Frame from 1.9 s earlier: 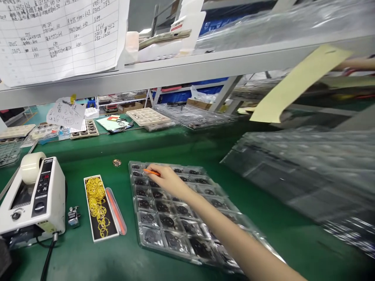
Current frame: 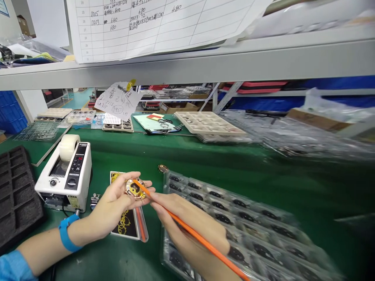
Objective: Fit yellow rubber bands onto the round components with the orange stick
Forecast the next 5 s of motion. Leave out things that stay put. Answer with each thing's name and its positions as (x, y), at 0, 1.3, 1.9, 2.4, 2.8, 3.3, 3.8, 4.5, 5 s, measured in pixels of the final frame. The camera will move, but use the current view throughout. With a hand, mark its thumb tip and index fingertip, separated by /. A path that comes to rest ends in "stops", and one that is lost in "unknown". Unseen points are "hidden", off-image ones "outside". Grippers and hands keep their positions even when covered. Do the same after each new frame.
orange stick: (189, 229) (211, 251) (219, 214) (212, 207) (196, 192) (165, 202) (153, 203) (153, 189) outside
rose-gold watch case: (136, 189) (132, 196) (134, 194) (135, 196) (138, 199) (135, 195) (136, 198) (119, 174) (124, 177)
left hand: (143, 196)/(141, 176) (147, 196)/(144, 193) (145, 201)/(143, 183) (146, 210)/(147, 187) (147, 216)/(151, 191) (142, 209)/(145, 184) (139, 209)/(148, 184) (126, 179)/(126, 163) (132, 179)/(130, 168)
right hand: (155, 205)/(145, 195) (175, 211)/(155, 208) (189, 200)/(168, 204) (179, 192)/(168, 203) (177, 185)/(165, 197) (161, 193)/(155, 203) (147, 197)/(142, 199) (139, 193)/(143, 201) (351, 263)/outside

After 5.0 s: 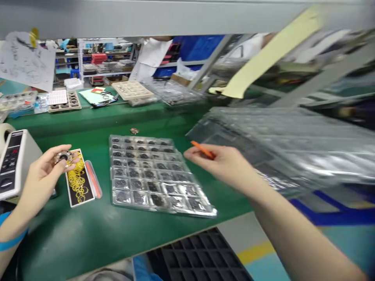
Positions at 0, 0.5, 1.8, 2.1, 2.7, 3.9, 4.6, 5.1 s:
orange stick: (203, 150) (189, 192) (102, 128) (94, 135) (87, 144) (80, 151) (77, 156) (82, 152)
rose-gold watch case: (64, 158) (70, 162) (56, 157) (62, 157) (66, 156) (59, 161) (62, 162) (66, 161)
small dark gray plate: hidden hidden (83, 139) (75, 147) (66, 157) (59, 160) hidden hidden
left hand: (69, 157)/(69, 147) (78, 163)/(78, 154) (62, 161)/(59, 144) (65, 162)/(66, 140) (70, 161)/(69, 142) (63, 155)/(64, 151) (68, 162)/(75, 163) (71, 162)/(69, 169)
right hand: (183, 155)/(188, 161) (192, 189)/(200, 195) (78, 137)/(83, 142) (75, 143)/(79, 152) (69, 152)/(73, 160) (66, 156)/(67, 159) (72, 156)/(71, 163) (68, 158)/(78, 165)

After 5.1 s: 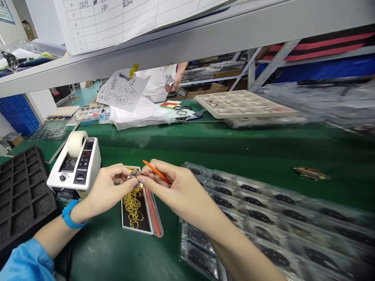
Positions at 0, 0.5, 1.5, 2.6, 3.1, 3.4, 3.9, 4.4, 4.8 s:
orange stick: (157, 173) (179, 222) (175, 220) (158, 217) (177, 230) (175, 228) (174, 221) (152, 237) (162, 231)
rose-gold watch case: (135, 176) (137, 200) (139, 201) (127, 220) (131, 229) (132, 227) (133, 221) (136, 219) (138, 225)
small dark gray plate: hidden hidden hidden (128, 219) (131, 228) (132, 227) (133, 220) (135, 219) (138, 224)
left hand: (140, 179)/(136, 185) (121, 203)/(126, 207) (126, 210)/(135, 220) (137, 219)/(132, 213) (141, 230)/(142, 224) (143, 227)/(143, 223) (140, 219)/(140, 220) (135, 232)/(141, 208) (137, 235)/(146, 215)
right hand: (139, 174)/(148, 184) (150, 210)/(136, 211) (153, 193)/(142, 196) (150, 214)/(155, 226) (163, 226)/(152, 229) (158, 224)/(151, 225) (160, 217)/(153, 216) (144, 227)/(138, 220) (145, 226)/(143, 228)

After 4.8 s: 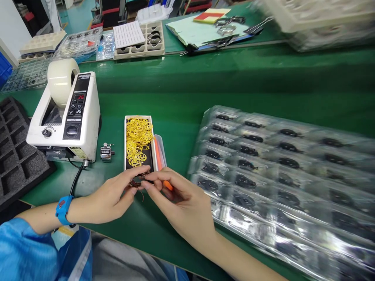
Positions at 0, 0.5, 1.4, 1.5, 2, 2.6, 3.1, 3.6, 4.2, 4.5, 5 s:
orange stick: (168, 185) (163, 222) (173, 177) (173, 177) (172, 177) (168, 181) (166, 180) (158, 181) (149, 185) (157, 179) (157, 181)
left hand: (136, 190)/(149, 169) (133, 193)/(158, 175) (139, 193)/(149, 167) (140, 193)/(148, 167) (141, 192)/(147, 167) (142, 193)/(148, 168) (142, 193)/(151, 170) (142, 193)/(151, 170) (146, 184)/(145, 172) (144, 179)/(142, 170) (138, 183)/(144, 173)
right hand: (146, 180)/(144, 183) (145, 200)/(139, 200) (146, 177)/(150, 188) (144, 177)/(150, 188) (144, 176)/(147, 188) (148, 176)/(145, 185) (146, 177)/(145, 185) (147, 177)/(146, 184) (145, 179)/(144, 185) (141, 177)/(144, 178) (146, 178)/(147, 187)

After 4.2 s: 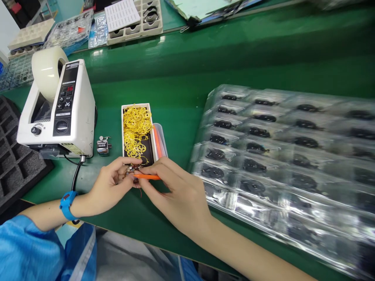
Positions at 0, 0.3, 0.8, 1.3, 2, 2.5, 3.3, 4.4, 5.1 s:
orange stick: (147, 177) (155, 170) (154, 172) (159, 179) (166, 191) (165, 190) (165, 192) (160, 191) (154, 189)
rose-gold watch case: (133, 173) (133, 172) (132, 172) (133, 180) (133, 178) (132, 178) (133, 175) (131, 179) (125, 174)
left hand: (143, 177)/(142, 164) (140, 172)/(139, 162) (135, 176)/(141, 166) (147, 178)/(131, 176) (138, 178)/(140, 170) (135, 180)/(140, 171) (139, 176)/(135, 172) (148, 182)/(134, 181) (137, 174)/(125, 172)
right hand: (143, 172)/(142, 177) (139, 169)/(142, 170) (144, 170)/(144, 180) unknown

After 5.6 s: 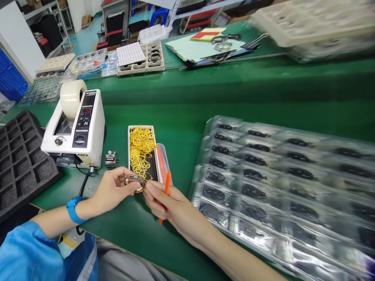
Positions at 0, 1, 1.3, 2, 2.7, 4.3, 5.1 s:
orange stick: (166, 195) (156, 203) (153, 205) (170, 184) (172, 185) (174, 192) hidden
rose-gold watch case: (136, 183) (133, 198) (131, 202) (152, 194) (152, 195) (146, 205) outside
piece of clear tape: hidden (65, 167) (80, 167) (151, 198) (152, 196) (145, 205) hidden
left hand: (148, 185)/(137, 184) (63, 167)/(71, 169) (76, 164)/(78, 172) (147, 186)/(137, 199) (149, 190)/(141, 202) (166, 238)/(171, 197) outside

